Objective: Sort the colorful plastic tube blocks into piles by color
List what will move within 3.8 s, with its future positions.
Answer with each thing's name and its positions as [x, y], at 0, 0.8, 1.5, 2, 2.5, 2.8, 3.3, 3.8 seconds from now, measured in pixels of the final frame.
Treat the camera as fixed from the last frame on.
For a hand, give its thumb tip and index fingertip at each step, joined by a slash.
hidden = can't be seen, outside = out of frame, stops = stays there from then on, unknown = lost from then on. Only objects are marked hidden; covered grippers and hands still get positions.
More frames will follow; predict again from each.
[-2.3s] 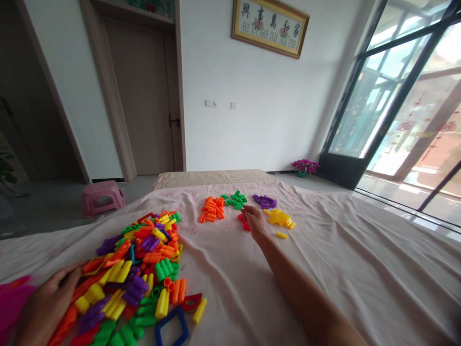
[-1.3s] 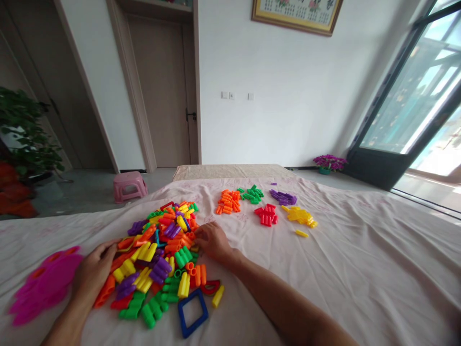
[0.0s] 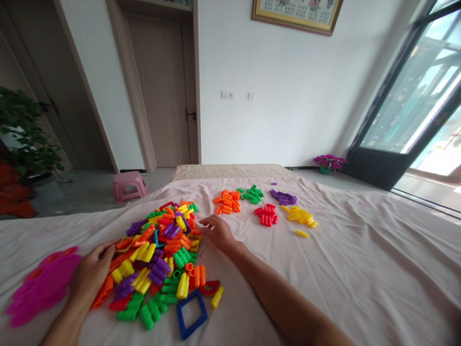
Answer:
orange double tube block: hidden hidden [189, 241] [188, 242] [218, 215] stops
right hand: [202, 229]/[200, 224] [226, 210]/[226, 203] [188, 253]/[184, 236] [189, 251]/[189, 243] [219, 219]/[219, 218] [228, 213]/[229, 206] [197, 248]/[198, 238] [208, 232]/[205, 231]

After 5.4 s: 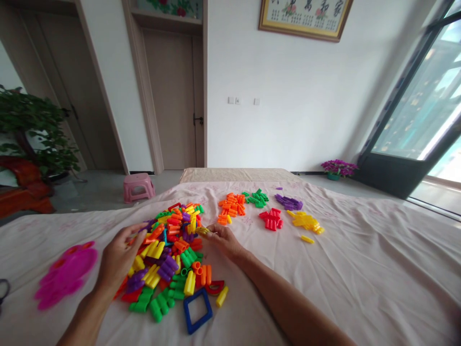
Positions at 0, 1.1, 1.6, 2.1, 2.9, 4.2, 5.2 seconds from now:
yellow square frame: [204, 232] [136, 233] [138, 239] [121, 236] hidden [72, 279] hidden
small blue square frame: hidden [198, 222] [188, 220] [130, 242] [98, 264] [75, 273] [75, 273]
light blue square frame: hidden hidden hidden hidden [181, 228] [180, 242] hidden
left hand: [144, 233]/[145, 227] [136, 235]/[141, 233] [143, 234]/[143, 226] [140, 232]/[139, 224] [100, 259]/[101, 248] [150, 228]/[152, 222] unknown
right hand: [207, 234]/[206, 236] [197, 230]/[195, 223] [198, 221]/[199, 216] [163, 235]/[162, 238] [187, 222]/[186, 219] [179, 240]/[185, 240] [199, 271]/[197, 272]

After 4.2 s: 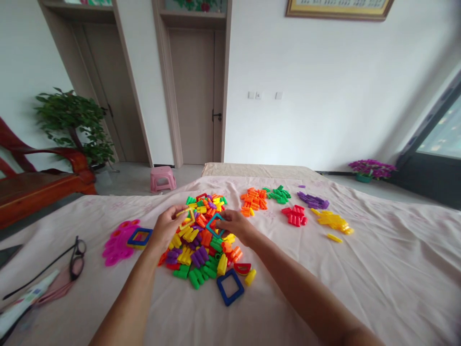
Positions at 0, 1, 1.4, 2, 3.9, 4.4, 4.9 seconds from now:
large blue square frame: [230, 286] [230, 286] [230, 286] [238, 290] [143, 234] hidden hidden
red triangular frame: [243, 268] [243, 268] [240, 264] [238, 247] hidden hidden hidden
light blue square frame: [217, 225] hidden hidden [151, 230] [151, 230] [151, 230] hidden
yellow square frame: [184, 216] hidden hidden [157, 241] stops
red square frame: hidden hidden hidden hidden [202, 198] [202, 198] [173, 213]
right hand: [213, 224]/[217, 225] [230, 253]/[228, 254] [239, 267]/[237, 265] [244, 251]/[241, 249] [207, 214]/[206, 216] [211, 212]/[210, 212] [198, 206]/[195, 209]

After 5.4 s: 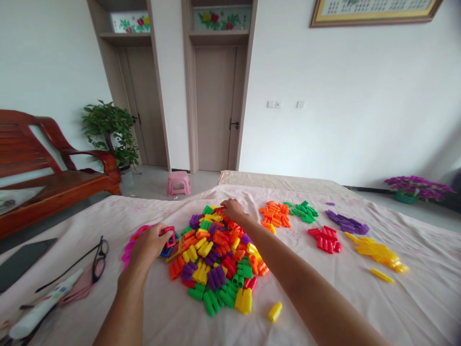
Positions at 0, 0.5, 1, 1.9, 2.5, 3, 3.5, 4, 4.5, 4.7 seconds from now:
red square frame: [169, 236] [172, 245] stops
red window frame: hidden hidden hidden hidden hidden [207, 210] [192, 215] [187, 233] stops
left hand: [170, 231]/[169, 233] [173, 233]/[172, 229] [201, 228]/[201, 224] [176, 228]/[175, 226] [174, 226]/[174, 222] [164, 226]/[164, 222] [167, 226]/[167, 223] [212, 276]/[204, 240] [233, 279]/[231, 247] [271, 311]/[270, 275]
right hand: [226, 210]/[221, 206] [229, 210]/[228, 212] [216, 220]/[215, 224] [223, 221]/[222, 224] [207, 208]/[201, 206] [208, 217]/[206, 215] [194, 212]/[193, 209] [248, 231]/[245, 223] [268, 243]/[256, 235] [276, 242]/[258, 234]

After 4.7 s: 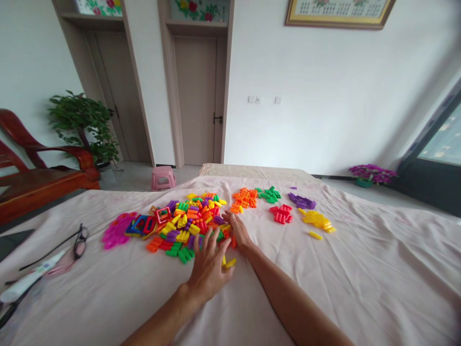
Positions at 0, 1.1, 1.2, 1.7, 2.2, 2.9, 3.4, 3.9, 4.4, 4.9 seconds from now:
yellow tube block: hidden [242, 210] [240, 209] [230, 208] [222, 203] [286, 202] hidden hidden hidden hidden
yellow double tube block: hidden hidden hidden hidden hidden hidden hidden [228, 225] [228, 225] [236, 211]
left hand: [227, 263]/[229, 238] [182, 228]/[179, 216] [173, 225]/[170, 215] [150, 223]/[146, 216] [155, 222]/[152, 217] [156, 223]/[153, 218] stops
right hand: [234, 214]/[225, 212] [242, 213]/[242, 207] [242, 212]/[242, 207] [236, 208]/[233, 206] [224, 205]/[221, 200] [286, 204]/[285, 199] [268, 211]/[263, 204] [239, 215]/[235, 210] [236, 215]/[233, 216] [238, 213]/[236, 215]

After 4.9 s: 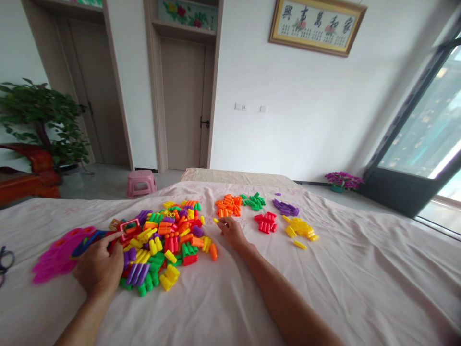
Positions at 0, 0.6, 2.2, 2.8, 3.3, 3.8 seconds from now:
yellow double tube block: [218, 221] [291, 215] [290, 232] hidden hidden hidden
yellow double tube block: [206, 244] [206, 244] [255, 212] [284, 215] hidden hidden
right hand: [219, 223]/[217, 225] [293, 213]/[296, 210] [265, 206]/[264, 207] [285, 219]/[284, 211] [290, 224]/[288, 223] [287, 223]/[285, 223]

